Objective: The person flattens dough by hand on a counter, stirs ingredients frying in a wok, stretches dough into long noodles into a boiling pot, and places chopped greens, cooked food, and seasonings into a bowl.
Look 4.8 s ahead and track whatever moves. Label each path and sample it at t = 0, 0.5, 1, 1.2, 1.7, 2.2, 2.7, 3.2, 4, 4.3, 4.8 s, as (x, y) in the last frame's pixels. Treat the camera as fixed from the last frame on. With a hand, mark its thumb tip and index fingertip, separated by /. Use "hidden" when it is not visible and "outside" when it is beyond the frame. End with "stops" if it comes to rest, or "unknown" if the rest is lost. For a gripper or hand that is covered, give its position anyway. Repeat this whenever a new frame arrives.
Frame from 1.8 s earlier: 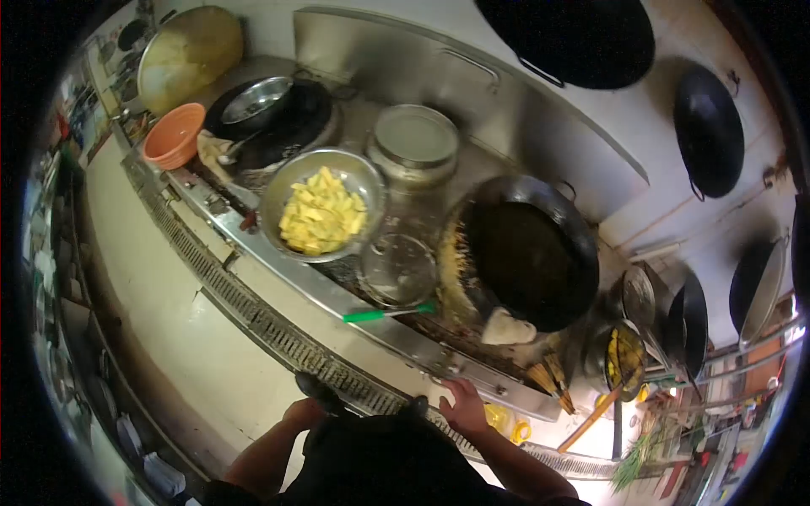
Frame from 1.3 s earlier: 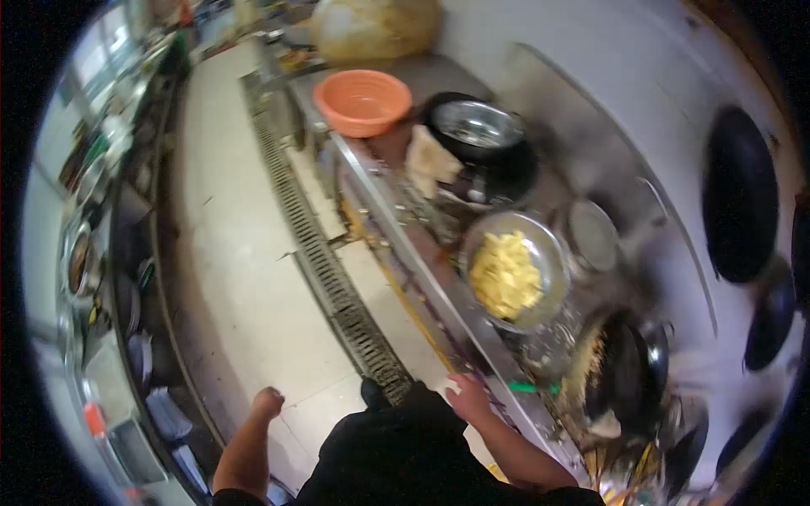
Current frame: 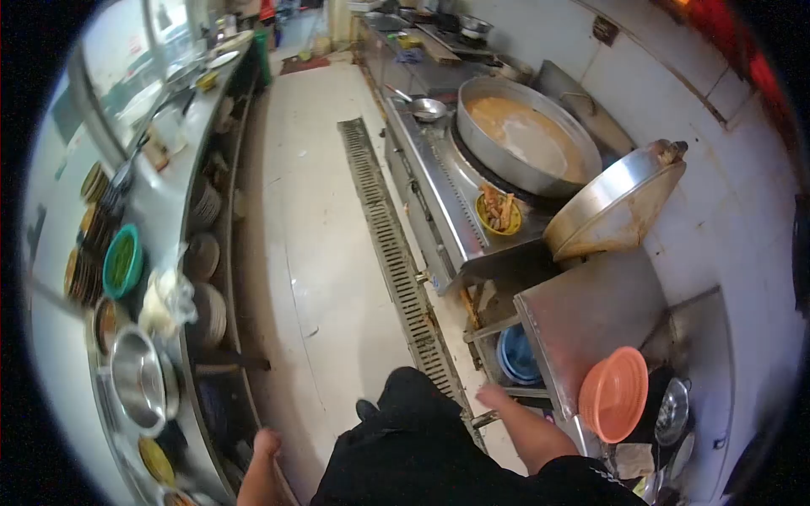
black and yellow bowl: (89, 225) (89, 225) (89, 225) (89, 225) (89, 225) (89, 225) (89, 225) (84, 232) (91, 259) (106, 283) (110, 277)
left hand: (281, 440)/(277, 438) (271, 291)/(271, 292) (277, 184)/(278, 189) (287, 161)/(285, 161) (270, 177)/(268, 188) (260, 254)/(262, 266) (258, 321)/(264, 326) (264, 291)/(274, 296) (93, 278)/(98, 279) (108, 295)/(106, 297) (112, 285)/(111, 290)
right hand: (478, 402)/(483, 399) (409, 269)/(411, 270) (395, 186)/(398, 190) (400, 190)/(400, 198) (374, 128)/(378, 134) (268, 150)/(270, 154) (109, 218)/(102, 213) (76, 229)/(81, 224) (96, 230)/(91, 237) (103, 239)/(95, 242) (115, 248)/(114, 250)

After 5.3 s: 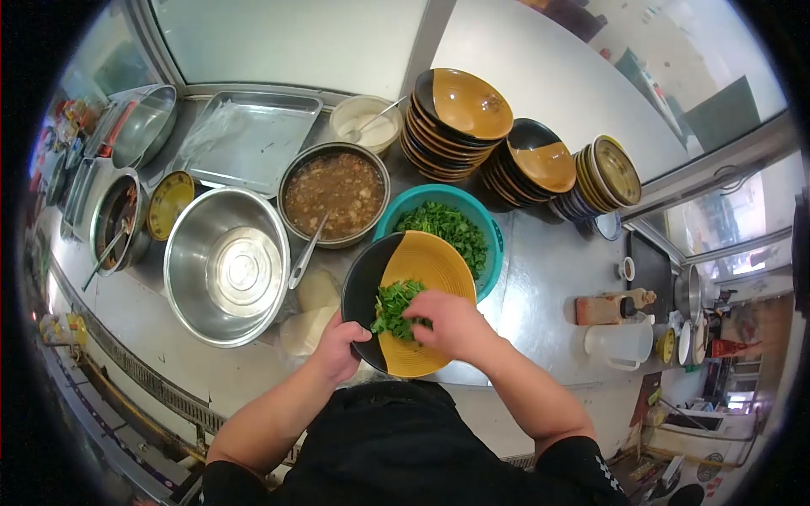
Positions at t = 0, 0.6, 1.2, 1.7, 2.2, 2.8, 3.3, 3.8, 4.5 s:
black and yellow bowl: (408, 301) (402, 310) (403, 320) (406, 321) (368, 307) (311, 316) (278, 331) (192, 339) (218, 306)
metal ladle: (310, 248) (310, 248) (310, 248) (310, 248) (310, 248) (310, 248) (310, 248) (323, 222) (349, 217)
handful of chopped greens: (399, 310) (396, 329) (408, 341) (420, 336) (390, 322) (329, 327) (268, 331) (190, 339) (213, 302)
left hand: (365, 336)/(376, 299) (361, 351)/(367, 305) (358, 355)/(371, 317) (358, 353)/(375, 321) (318, 342)/(341, 308) (258, 361)/(279, 323) (230, 384)/(241, 342) (174, 392)/(174, 353) (184, 350)/(192, 318)
right hand: (418, 325)/(416, 314) (393, 332)/(399, 322) (412, 290)/(421, 287) (494, 292)/(494, 287) (497, 354)/(492, 340) (433, 276)/(435, 259) (393, 268)/(393, 244) (327, 230)/(328, 223) (400, 206)/(385, 208)

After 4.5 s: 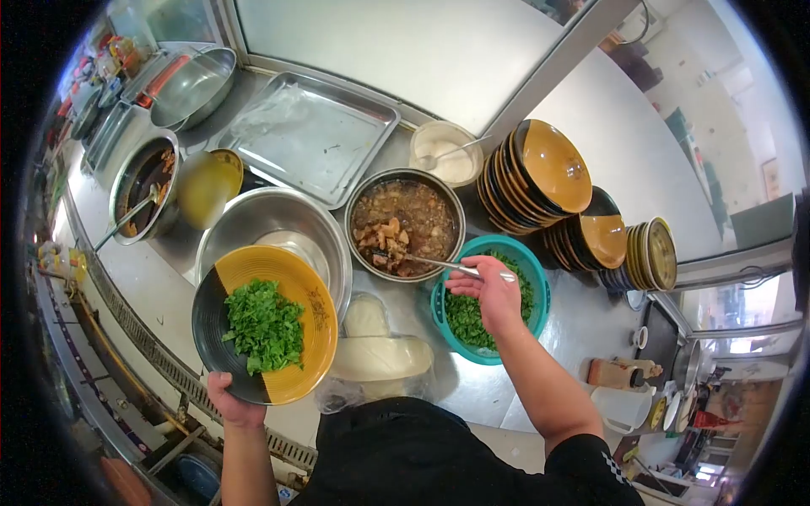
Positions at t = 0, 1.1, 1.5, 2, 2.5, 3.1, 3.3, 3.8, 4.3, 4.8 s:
black and yellow bowl: (265, 325) (277, 324) (282, 321) (285, 322) hidden hidden hidden (291, 320) (292, 321) (303, 313)
metal ladle: (427, 261) (427, 250) (439, 252) (439, 251) (430, 262) (437, 261) (441, 261) (451, 260) (433, 272) (429, 275)
handful of chopped greens: (263, 325) (276, 324) (281, 321) (284, 322) hidden hidden hidden (290, 319) (291, 320) (300, 313)
left hand: (225, 373)/(236, 337) (236, 371)/(248, 334) (238, 369)/(252, 332) (241, 369)/(255, 333) unknown
right hand: (483, 265)/(466, 262) (463, 255)/(448, 249) (477, 263)/(461, 256) (472, 265)/(458, 258) (474, 265)/(458, 260) (486, 271)/(469, 265) (485, 272)/(469, 267) (490, 275)/(476, 268) (462, 280)/(448, 275) (469, 294)/(453, 285)

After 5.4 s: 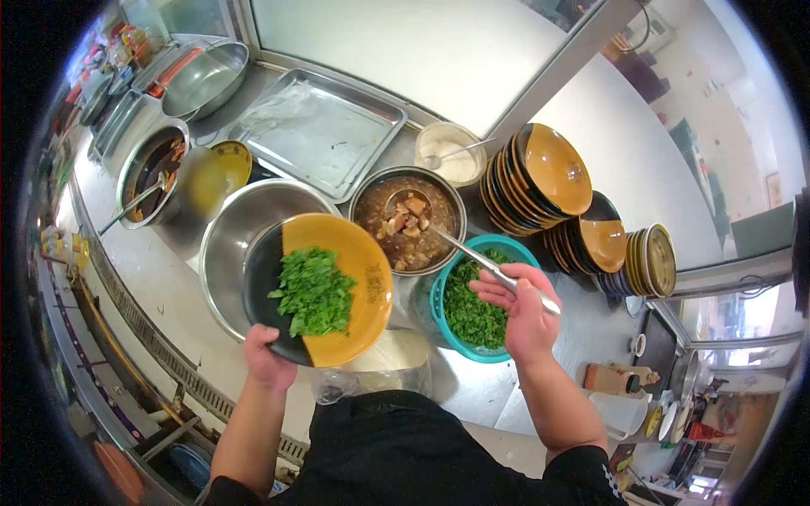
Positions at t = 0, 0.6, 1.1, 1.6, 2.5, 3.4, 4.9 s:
black and yellow bowl: (318, 290) (343, 289) (318, 278) (294, 267) (322, 190) (371, 164) (589, 409)
metal ladle: (467, 252) (434, 288) (429, 276) (421, 287) stops
small metal spoon: (457, 152) (457, 152) (457, 152) (457, 152) (457, 157) (464, 169) hidden
handful of chopped greens: (313, 292) (338, 294) (314, 282) (291, 271) (318, 197) (365, 172) (581, 406)
scoop of cooked meat pieces: (406, 214) (353, 288) (323, 279) (295, 271) (318, 220) (362, 191) (533, 397)
left hand: (270, 329)/(286, 296) (298, 321)/(322, 287) unknown
right hand: (522, 280)/(504, 270) (497, 348)/(474, 329) (471, 363)/(456, 348) (457, 267)/(441, 245) (467, 168)/(465, 167) (490, 179)/(483, 180) (579, 406)/(588, 389)

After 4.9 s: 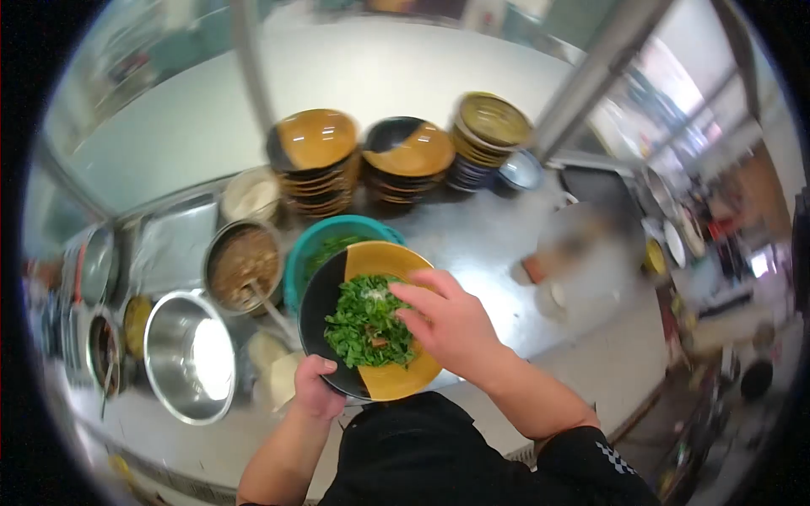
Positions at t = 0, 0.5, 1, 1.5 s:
black and yellow bowl: (375, 321) (625, 376) (642, 295) (644, 282)
handful of chopped greens: (368, 323) (620, 374) (639, 298) (641, 286)
scoop of cooked meat pieces: (377, 339) (582, 387) hidden hidden
left hand: (327, 363)/(345, 326) (567, 378)/(573, 370) (617, 303)/(616, 299) (606, 386)/(600, 387)
right hand: (413, 322)/(402, 298) (619, 397)/(621, 390) (639, 441)/(638, 442) (489, 490)/(494, 497)

